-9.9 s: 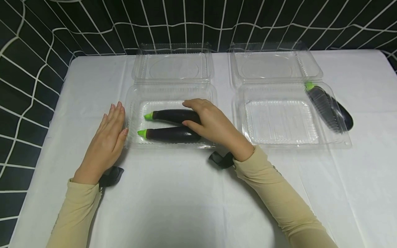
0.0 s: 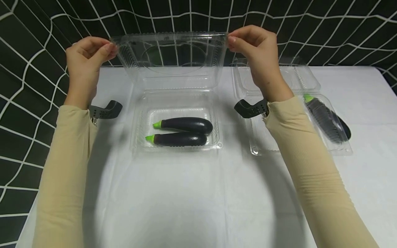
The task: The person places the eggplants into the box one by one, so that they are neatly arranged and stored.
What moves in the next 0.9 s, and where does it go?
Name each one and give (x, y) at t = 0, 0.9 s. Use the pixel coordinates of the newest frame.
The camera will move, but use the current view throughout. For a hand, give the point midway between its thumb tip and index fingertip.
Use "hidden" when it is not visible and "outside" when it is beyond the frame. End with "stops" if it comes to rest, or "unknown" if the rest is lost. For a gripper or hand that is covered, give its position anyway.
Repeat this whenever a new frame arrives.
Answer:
clear plastic clamshell box: (176, 94) (177, 104)
left hand: (133, 52) (134, 90)
right hand: (239, 47) (244, 83)

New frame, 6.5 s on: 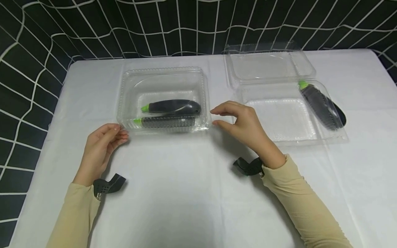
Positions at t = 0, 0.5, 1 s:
left hand: (143, 128) (135, 127) (160, 133)

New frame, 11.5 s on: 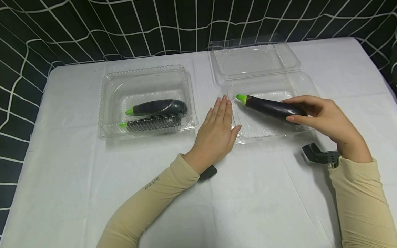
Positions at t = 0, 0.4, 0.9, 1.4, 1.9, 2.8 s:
right hand: (290, 111) (288, 114) (285, 118) (285, 118) (288, 113) (320, 80)

